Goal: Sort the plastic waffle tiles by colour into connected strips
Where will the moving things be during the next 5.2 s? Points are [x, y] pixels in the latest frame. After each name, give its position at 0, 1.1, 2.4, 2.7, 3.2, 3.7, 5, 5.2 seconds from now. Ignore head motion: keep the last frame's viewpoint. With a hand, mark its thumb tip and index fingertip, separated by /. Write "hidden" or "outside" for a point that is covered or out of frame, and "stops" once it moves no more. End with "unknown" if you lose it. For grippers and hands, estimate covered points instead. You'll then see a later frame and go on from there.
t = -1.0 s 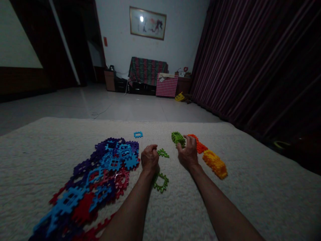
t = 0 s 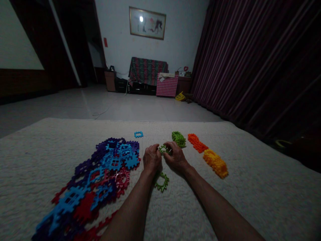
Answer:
green triangular waffle tile: [164, 149] [161, 152] [161, 158] [161, 158] [162, 152] [183, 141] hidden hidden
left hand: [156, 150]/[159, 145] [156, 150]/[160, 148] [153, 147]/[156, 143] [152, 147]/[154, 142] [152, 147]/[154, 142] [153, 147]/[155, 142] [153, 147]/[154, 143] [152, 147]/[152, 143]
right hand: [166, 153]/[164, 146] [161, 154]/[161, 147] [157, 162]/[153, 151] [157, 163]/[152, 151] [158, 157]/[159, 148] [179, 141]/[185, 137] [167, 157]/[163, 157] [162, 168]/[159, 166]

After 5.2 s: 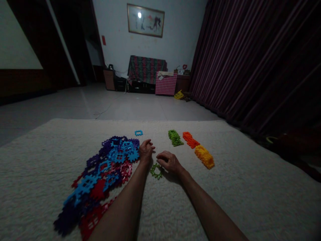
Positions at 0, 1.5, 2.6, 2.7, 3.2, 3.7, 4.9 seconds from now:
green square frame tile: [157, 171] [179, 154] [179, 142] [179, 141] [178, 142] hidden hidden
left hand: [150, 143]/[151, 140] [158, 152]/[161, 152] [156, 153]/[160, 151] [156, 153]/[160, 151] [155, 153]/[160, 151] [156, 153]/[161, 151] [153, 148]/[156, 146]
right hand: [159, 160]/[157, 159] [175, 154]/[180, 152] [176, 143]/[180, 136] [176, 143]/[180, 136] [175, 143]/[180, 136] [176, 143]/[182, 137] [163, 149]/[166, 144]

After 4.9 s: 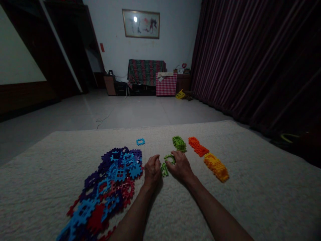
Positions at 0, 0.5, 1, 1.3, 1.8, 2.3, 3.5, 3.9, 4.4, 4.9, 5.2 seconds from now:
green square frame tile: [170, 159] [184, 150] [183, 150] hidden hidden hidden hidden hidden hidden hidden hidden
green triangular waffle tile: [164, 170] [164, 170] [164, 170] [164, 170] [163, 169] [166, 158] [183, 153] [181, 154] hidden hidden hidden
left hand: [157, 160]/[160, 156] [158, 161]/[160, 156] [157, 161]/[160, 157] [153, 161]/[156, 156] [156, 159]/[159, 157] [161, 160]/[164, 159] [163, 162]/[163, 158] [162, 161]/[163, 158] [155, 161]/[159, 156] [134, 156]/[132, 153] [147, 163]/[143, 157]
right hand: [168, 160]/[170, 153] [179, 151]/[184, 143] [180, 151]/[186, 143] [169, 162]/[165, 160] [168, 169]/[161, 166] [168, 159]/[167, 156] [182, 156]/[186, 145] [179, 155]/[183, 144] [167, 160]/[163, 160] [165, 162]/[161, 160] [165, 162]/[161, 160]

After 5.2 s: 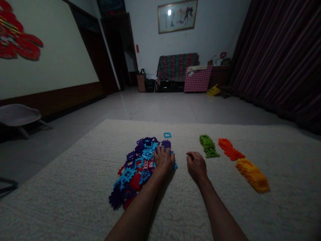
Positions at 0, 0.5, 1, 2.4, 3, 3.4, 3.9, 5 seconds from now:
red square frame tile: hidden hidden hidden [163, 154] [170, 151] stops
left hand: [172, 154]/[169, 148] [166, 145]/[167, 141] [154, 186]/[156, 170] [160, 162]/[161, 161] [150, 152]/[151, 149] [152, 171]/[149, 159] [154, 171]/[151, 158] [141, 162]/[142, 156]

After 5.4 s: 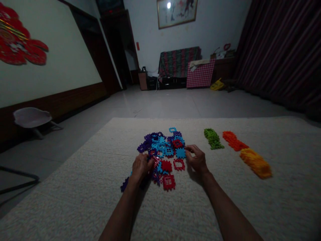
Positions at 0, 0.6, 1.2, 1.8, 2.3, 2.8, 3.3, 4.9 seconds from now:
solid red waffle tile: [167, 166] [167, 165] [170, 158] [168, 156] [173, 154] [195, 148] [195, 149] hidden
red waffle tile: hidden hidden [156, 150] [163, 153] [170, 152] [193, 147] [195, 149] hidden
red square frame tile: [179, 165] [179, 165] [179, 165] [179, 165] [179, 165] [179, 165] hidden [198, 146]
left hand: [151, 158]/[150, 158] [153, 157]/[156, 147] [155, 153]/[157, 143] [161, 154]/[164, 146] [165, 152]/[167, 146] [149, 149]/[152, 146] [156, 164]/[159, 163] [148, 152]/[151, 152]
right hand: [186, 152]/[183, 151] [167, 169]/[163, 158] [168, 156]/[169, 152] [164, 155]/[168, 149] [172, 152]/[173, 147] [195, 145]/[198, 140] unknown

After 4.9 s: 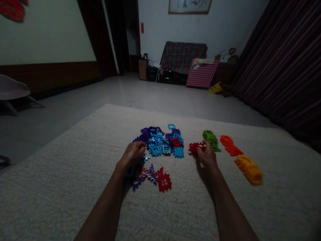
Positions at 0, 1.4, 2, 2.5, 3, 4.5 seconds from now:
red window waffle tile: [165, 182] [170, 156] [161, 162] [189, 147] hidden hidden
right hand: [198, 147]/[201, 141] [166, 156]/[165, 156] [157, 160]/[157, 160] [186, 147]/[185, 146] unknown

